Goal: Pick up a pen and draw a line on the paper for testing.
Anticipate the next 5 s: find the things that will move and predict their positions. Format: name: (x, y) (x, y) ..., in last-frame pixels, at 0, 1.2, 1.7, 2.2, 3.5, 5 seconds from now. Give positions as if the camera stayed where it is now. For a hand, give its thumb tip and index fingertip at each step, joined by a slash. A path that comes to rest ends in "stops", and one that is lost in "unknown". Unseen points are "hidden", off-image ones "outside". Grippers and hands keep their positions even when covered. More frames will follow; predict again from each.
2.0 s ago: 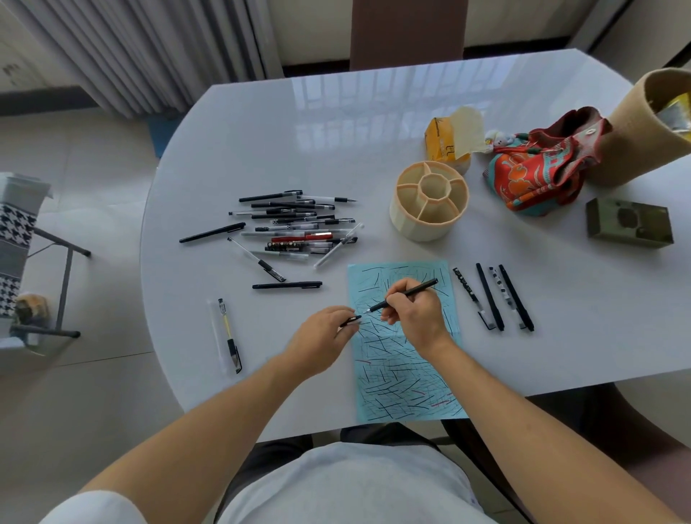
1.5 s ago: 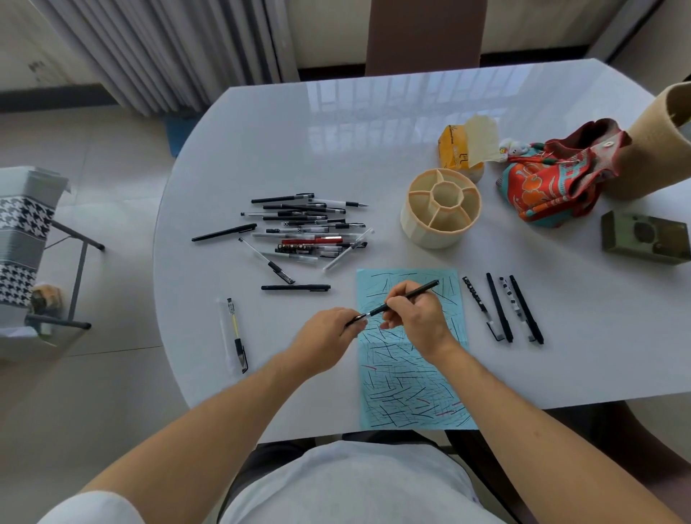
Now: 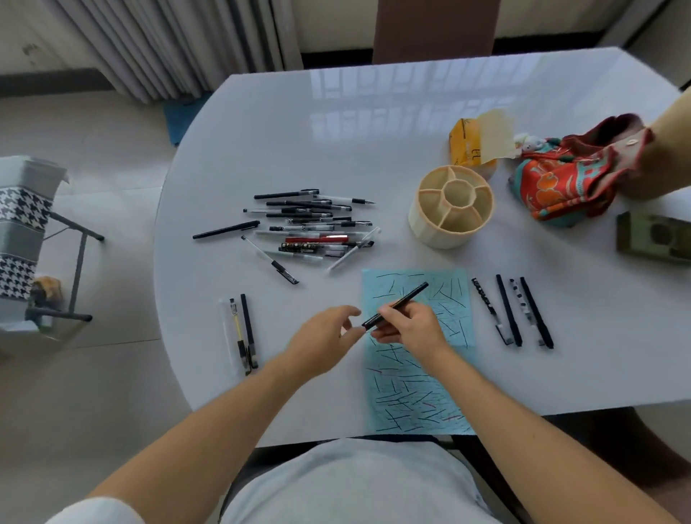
black pen: (395, 306) (417, 288) (433, 308) (438, 311) (498, 297) (498, 297)
translucent white pen: (353, 251) (353, 251) (353, 251) (353, 251) (347, 257) (416, 283)
left hand: (362, 326)/(361, 315) (379, 337)/(374, 334) (384, 321)/(380, 320) (401, 327)/(395, 335) (356, 352)/(367, 330) (374, 342)/(367, 338)
right hand: (382, 310)/(380, 320) (402, 289)/(403, 290) (419, 309)/(417, 310) (414, 314)/(411, 318) (370, 252)/(357, 246) (401, 284)/(398, 286)

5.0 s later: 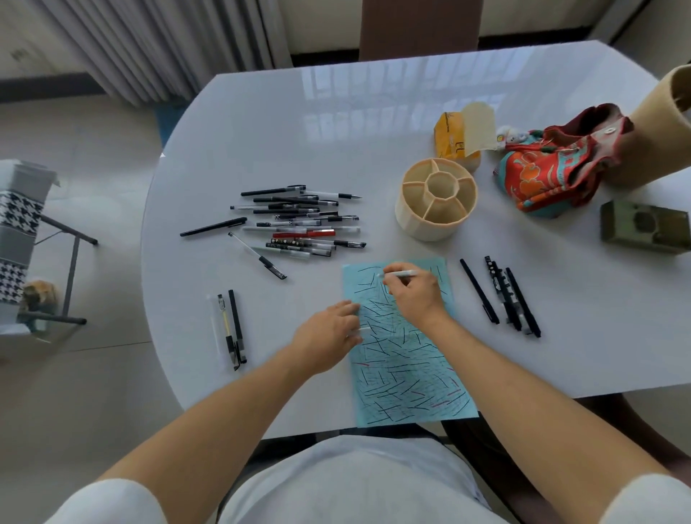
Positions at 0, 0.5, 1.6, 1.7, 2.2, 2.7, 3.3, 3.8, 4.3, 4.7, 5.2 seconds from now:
translucent white pen: (401, 274) (425, 273) (408, 302) (409, 301) (461, 282) (477, 294) stops
clear pen with black cap: (335, 243) (335, 243) (335, 243) (335, 243) (335, 243) (335, 243) (389, 264) (439, 283) (420, 270) (451, 269) (412, 307)
left hand: (361, 335)/(355, 330) (364, 322)/(356, 323) (381, 326)/(372, 335) (381, 325)/(372, 332) (357, 330)/(358, 314) (345, 347)/(355, 323) (349, 333)/(354, 312) (359, 317)/(358, 323) (364, 330)/(361, 329) (365, 330)/(362, 330) (379, 320)/(375, 323)
right hand: (386, 276)/(383, 278) (412, 276)/(412, 278) (402, 301)/(400, 308) (403, 301)/(400, 308) (467, 292)/(468, 297) (379, 254)/(370, 245) (382, 276)/(382, 275) (422, 286)/(417, 292) (410, 271)/(405, 271) (437, 269)/(436, 270) (396, 309)/(395, 310)

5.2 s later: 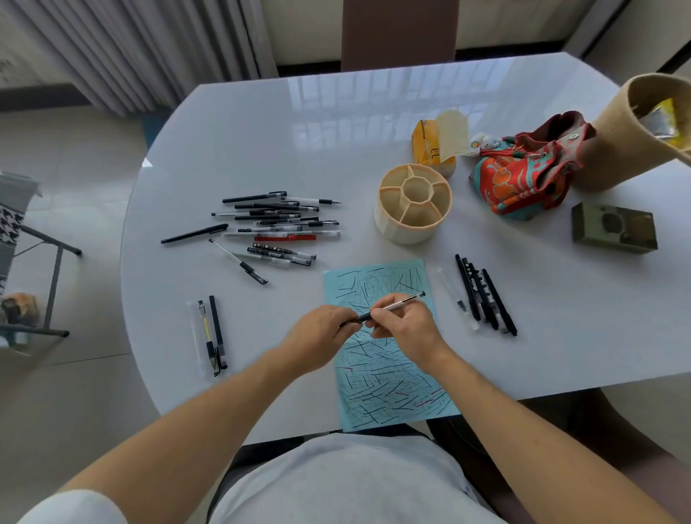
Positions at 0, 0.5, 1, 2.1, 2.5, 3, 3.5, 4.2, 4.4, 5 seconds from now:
clear pen with black cap: (389, 308) (333, 298) (227, 324) (223, 329) stops
black patterned pen: (280, 256) (280, 256) (277, 253) (433, 273) (401, 266) (418, 272) (394, 298) (412, 291) (435, 282) (460, 285)
left hand: (357, 322)/(354, 325) (316, 325)/(309, 339) (227, 353)/(220, 347) (342, 307)/(329, 313) (350, 327)/(340, 327) (351, 315)/(344, 317) (356, 315)/(349, 319) (371, 317)/(368, 307) (350, 330)/(354, 309) (329, 334)/(343, 315)
right hand: (374, 310)/(373, 311) (319, 300)/(324, 309) (302, 250)/(298, 249) (418, 275)/(412, 284) (391, 268)/(387, 269) (404, 276)/(402, 277) (383, 301)/(383, 301) (405, 292)/(403, 292) (438, 296)/(438, 279) (321, 258)/(318, 249)

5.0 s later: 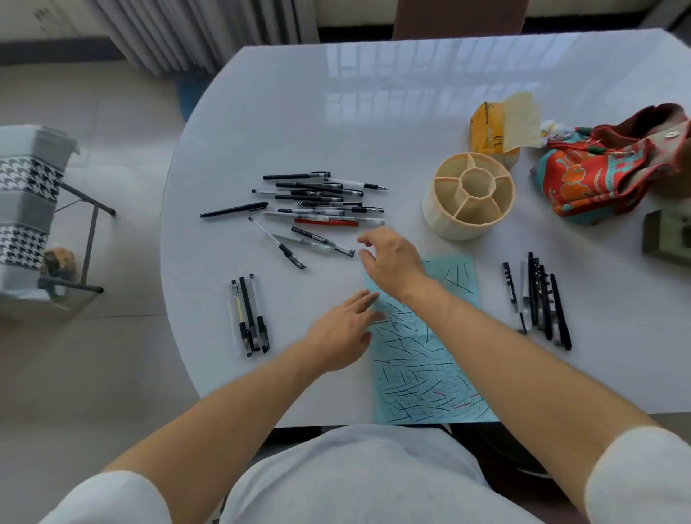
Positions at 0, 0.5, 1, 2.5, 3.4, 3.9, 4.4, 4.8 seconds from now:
black patterned pen: (323, 241) (360, 244) (462, 279) (435, 311) (502, 288) (509, 300) stops
pale green pen: (302, 242) (302, 242) (302, 242) (302, 242) (302, 242) (302, 242) (320, 239) (400, 292)
left hand: (366, 329)/(382, 310) (334, 316)/(342, 297) (380, 310)/(369, 324) (402, 323)/(390, 327) (380, 339)/(380, 314) (364, 341)/(369, 318) (332, 332)/(339, 314) (369, 314)/(370, 326)
right hand: (364, 249)/(361, 239) (355, 261)/(356, 259) (437, 282)/(433, 296) (425, 310)/(421, 313) (504, 300)/(503, 297) (352, 254)/(349, 245) (331, 259)/(332, 253) (383, 298)/(378, 305)

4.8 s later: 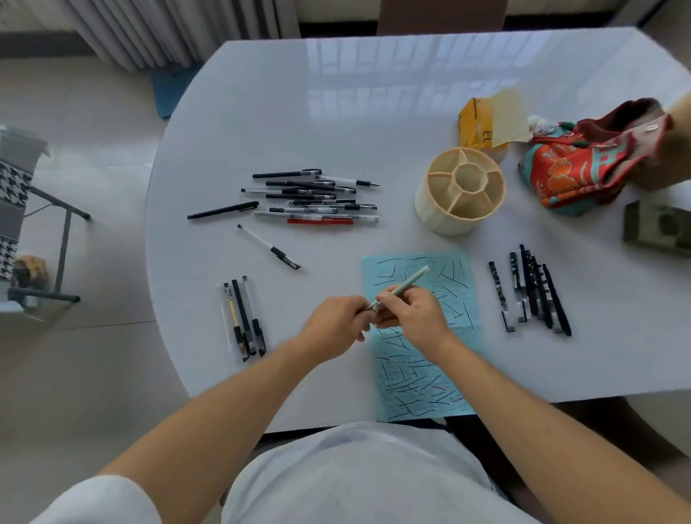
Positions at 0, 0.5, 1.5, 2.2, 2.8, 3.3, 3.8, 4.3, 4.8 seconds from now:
pale green pen: (399, 288) (422, 262) (433, 296) (440, 303) (477, 292) (497, 281) (501, 296) stops
clear pen with black cap: (269, 247) (269, 247) (269, 247) (269, 247) (269, 247) (269, 247) (269, 247) (296, 236) (399, 296)
left hand: (369, 312)/(370, 323) (383, 312)/(375, 313) (398, 314)/(390, 318) (408, 323)/(400, 328) (392, 324)/(392, 304) (369, 337)/(377, 318) (352, 335)/(364, 315) (317, 335)/(327, 321) (366, 317)/(361, 329)
right hand: (382, 295)/(377, 302) (405, 264)/(401, 268) (423, 298)/(421, 302) (429, 303)/(426, 308) (474, 291)/(471, 288) (497, 293)/(499, 284) (309, 252)/(306, 245) (307, 260)/(311, 251) (386, 301)/(383, 307)

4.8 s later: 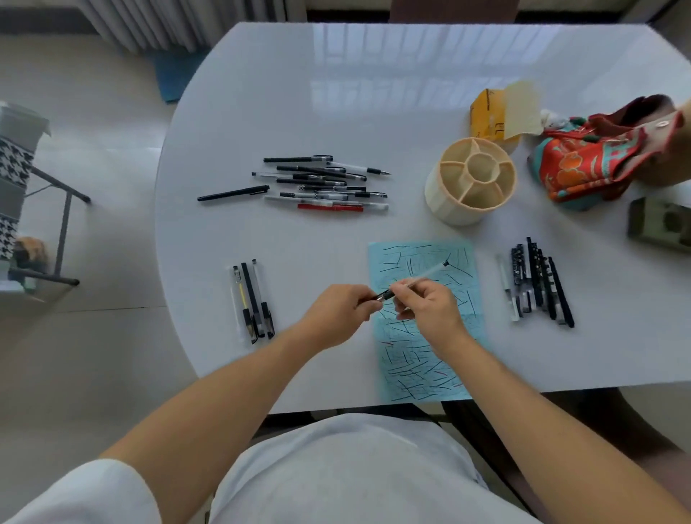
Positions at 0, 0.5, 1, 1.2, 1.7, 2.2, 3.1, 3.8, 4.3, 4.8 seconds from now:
clear pen with black cap: (410, 282) (474, 261) (470, 262) (476, 265) (426, 295) (350, 287) (225, 298) (220, 304) stops
grey translucent pen: (295, 200) (295, 200) (295, 200) (295, 200) (295, 200) (295, 200) (291, 204) (365, 227) (449, 279) (452, 262)
red pen: (330, 207) (330, 207) (330, 207) (330, 207) (330, 207) (330, 207) hidden (341, 228) (360, 239) (360, 239)
left hand: (376, 302)/(371, 314) (390, 305)/(384, 302) (388, 317)/(381, 316) (393, 311)/(387, 309) (394, 312)/(387, 318) (330, 315)/(325, 328) (232, 324)/(222, 322) (320, 273)/(319, 257) (409, 292)/(397, 309) (400, 312)/(385, 317)
right hand: (396, 287)/(393, 293) (457, 260)/(450, 262) (458, 264)/(449, 267) (460, 267)/(455, 270) (415, 299)/(412, 299) (342, 295)/(341, 299) (301, 208)/(305, 201) (353, 236)/(356, 235) (442, 273)/(432, 288) (437, 260)/(436, 263)

